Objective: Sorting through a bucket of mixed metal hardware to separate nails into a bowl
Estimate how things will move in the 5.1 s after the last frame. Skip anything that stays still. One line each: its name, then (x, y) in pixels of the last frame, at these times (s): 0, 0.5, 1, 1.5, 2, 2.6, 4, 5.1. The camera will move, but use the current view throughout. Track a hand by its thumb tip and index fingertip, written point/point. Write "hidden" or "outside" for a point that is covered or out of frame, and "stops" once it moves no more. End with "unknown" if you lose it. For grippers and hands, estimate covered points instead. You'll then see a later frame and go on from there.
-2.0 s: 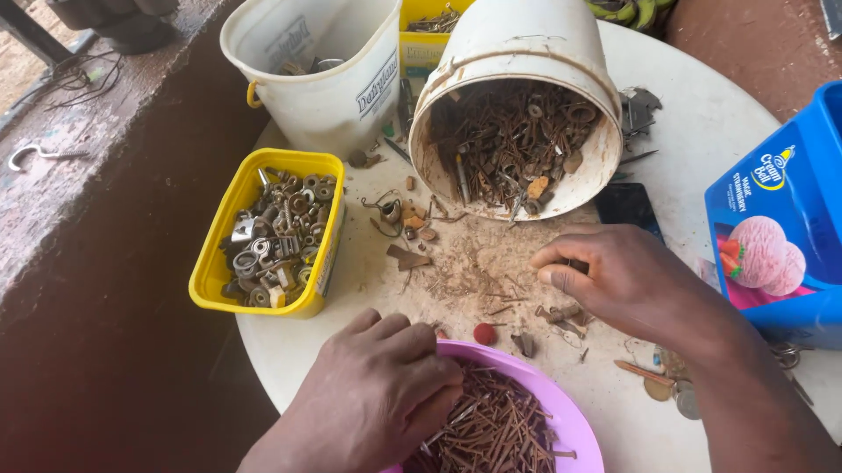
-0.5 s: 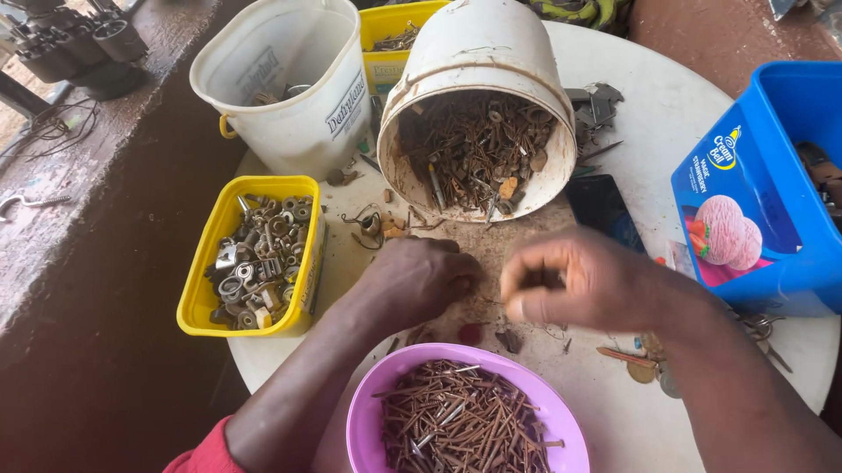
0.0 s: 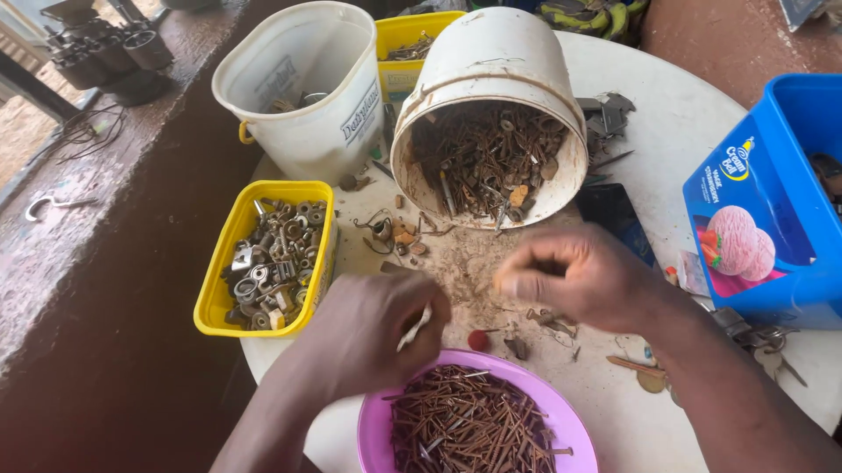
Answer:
left hand: (430, 322)/(437, 331) (398, 318)/(412, 306) (420, 261)/(415, 257) (436, 310)/(430, 308) (403, 308)/(414, 331) (423, 236)/(415, 248) (432, 256)/(417, 264) (404, 307)/(425, 291)
right hand: (501, 288)/(504, 298) (489, 276)/(472, 270) (477, 276)/(463, 279) (461, 270)/(462, 273) (465, 293)/(465, 288) (466, 288)/(473, 283) (488, 253)/(488, 265) (481, 392)/(487, 398)

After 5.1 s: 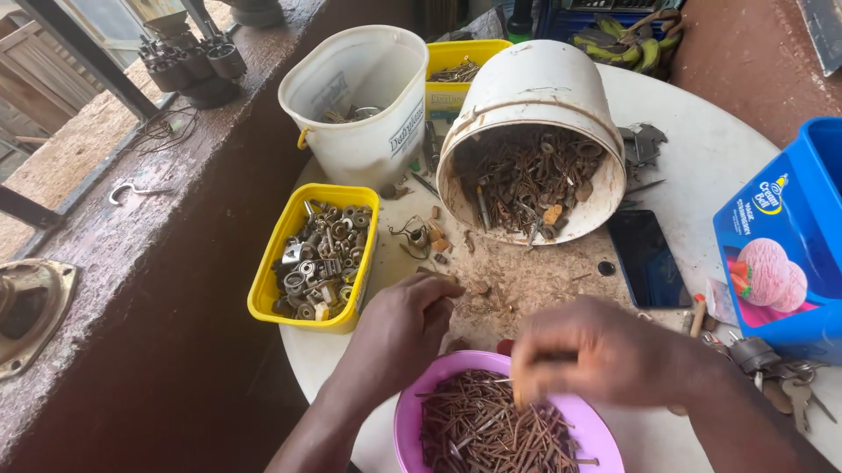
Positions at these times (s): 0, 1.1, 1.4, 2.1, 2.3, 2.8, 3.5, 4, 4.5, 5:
rusty metal scrap pieces: (580, 336) (580, 336) (580, 336) (580, 336) (580, 336) (580, 336) (577, 329) (578, 334) (630, 316) hidden
left hand: (442, 306)/(461, 293) (498, 286)/(488, 285) (439, 243)/(450, 234) (479, 261)/(471, 262) (481, 260)/(473, 264) (477, 257)/(470, 261) (472, 255)/(466, 265) (473, 255)/(469, 264) (479, 256)/(473, 257) (487, 263)/(484, 265)
right hand: (516, 388)/(521, 394) (593, 302)/(581, 305) (629, 306)/(613, 311) (612, 317)/(619, 324) (601, 312)/(613, 322) (579, 298)/(596, 310) (565, 324)/(573, 337) (573, 312)/(563, 302) (632, 344)/(622, 342) (594, 302)/(607, 314)

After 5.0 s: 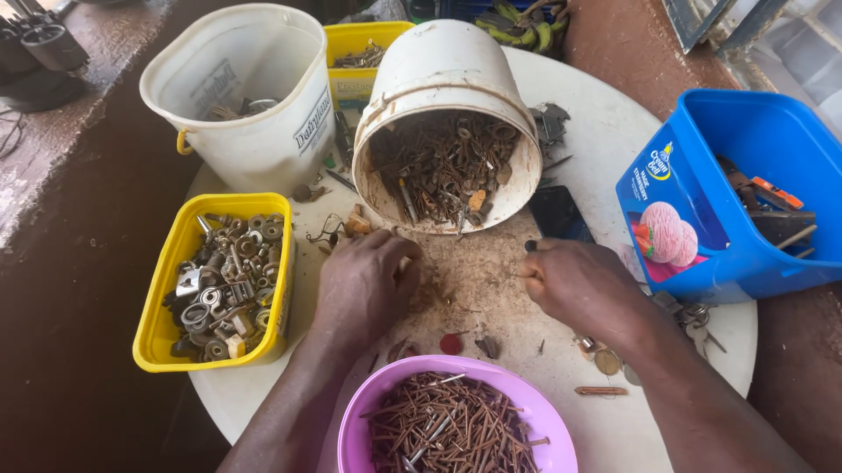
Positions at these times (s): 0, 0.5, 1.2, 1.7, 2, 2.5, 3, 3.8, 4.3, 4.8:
thin rusty nail: hidden hidden (456, 322) (444, 333) (448, 381) hidden hidden hidden hidden hidden
left hand: (420, 257)/(417, 260) (464, 338)/(463, 331) (457, 332)/(449, 325) (431, 334)/(429, 338) (448, 394)/(430, 389) (414, 229)/(428, 212) (416, 232)/(428, 221) (414, 238)/(425, 219) (417, 242)/(420, 245) (410, 273)/(415, 276)
right hand: (528, 281)/(541, 292) (505, 278)/(520, 290) (489, 297)/(510, 301) (497, 292)/(492, 290) (499, 249)/(494, 249) (470, 247)/(468, 218) (472, 248)/(470, 220) (469, 240)/(462, 225) (462, 259)/(453, 233) (485, 251)/(464, 227)

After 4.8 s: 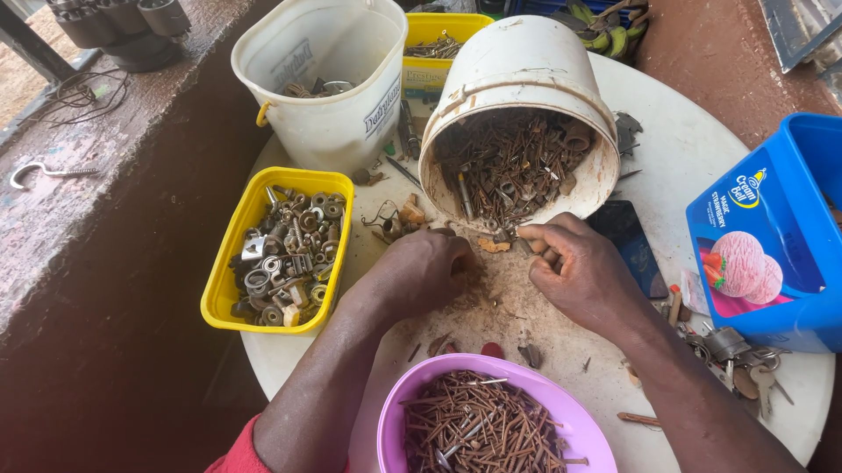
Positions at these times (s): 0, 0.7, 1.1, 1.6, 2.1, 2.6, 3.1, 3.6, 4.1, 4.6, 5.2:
short bolt with washer: (529, 247) (526, 254) (524, 256) (519, 243) (520, 244) (518, 248) (581, 215) hidden hidden hidden hidden
left hand: (462, 274)/(466, 277) (488, 264)/(498, 256) (488, 263)/(497, 253) (488, 255)/(495, 246) (489, 252)/(496, 243) (493, 253)/(499, 245) (487, 248)/(491, 239) (489, 247)/(494, 239) (490, 248)/(491, 236) (474, 234)/(470, 229) (455, 241)/(468, 218)
right hand: (541, 262)/(521, 235) (519, 271)/(510, 249) (525, 269)/(513, 252) (538, 240)/(511, 227) (544, 262)/(511, 226) (529, 264)/(506, 234) (574, 226)/(568, 202) (759, 177)/(746, 178) (497, 253)/(497, 232) (486, 241)/(482, 224) (518, 181)/(501, 172)

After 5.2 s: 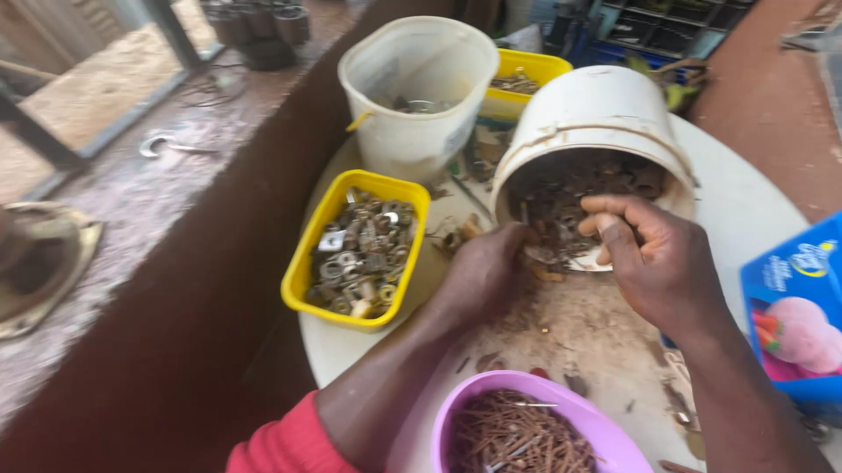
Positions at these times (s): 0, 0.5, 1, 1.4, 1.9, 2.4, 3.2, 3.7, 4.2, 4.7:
rusty pipe fitting with silver threaded end: (647, 181) (647, 181) (647, 181) (647, 181) (647, 181) (647, 181) (647, 181) (647, 181) (647, 181) (643, 202)
small metal clip: hidden hidden (563, 260) (565, 264) (559, 302) (567, 297) hidden hidden hidden hidden
left hand: (522, 265)/(537, 246) (526, 256)/(537, 239) (550, 263)/(554, 252) (548, 259)/(551, 256) (539, 260)/(544, 258) (541, 263)/(547, 262) (541, 264)/(545, 262) (539, 265)/(541, 261) (533, 261)/(537, 258) (531, 262)/(533, 256)
right hand: (603, 219)/(584, 208) (579, 268)/(564, 254) (573, 253)/(569, 248) (577, 261)/(574, 257) (567, 293)/(560, 296) (577, 290)/(560, 293) (573, 358)/(562, 362) (579, 262)/(587, 204) (589, 252)/(597, 194) (576, 217)/(577, 222)

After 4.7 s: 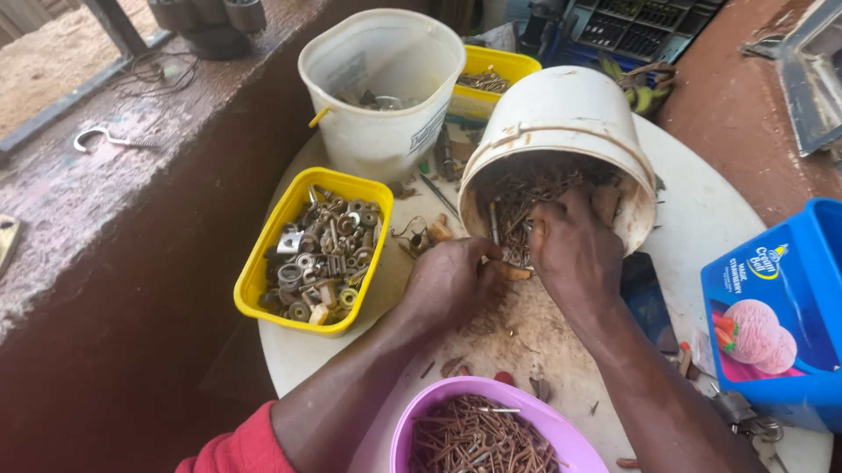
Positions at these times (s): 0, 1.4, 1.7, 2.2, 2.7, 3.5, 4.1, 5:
rusty pipe fitting with silver threaded end: (604, 202) (557, 252) (548, 258) (536, 262) (555, 267) (548, 264) (574, 264) (573, 268)
left hand: (494, 262)/(497, 257) (510, 275)/(518, 253) (511, 273)/(516, 252) (511, 273)/(509, 254) (522, 289)/(521, 271) (516, 269)/(513, 272) (505, 266)/(501, 267) (496, 280)/(508, 277)
right hand: (539, 217)/(540, 222) (556, 264)/(564, 231) (543, 270)/(555, 240) (554, 266)/(538, 246) (548, 258)/(536, 243) (549, 246)/(534, 233) (587, 239)/(564, 226) (574, 249)/(550, 226)

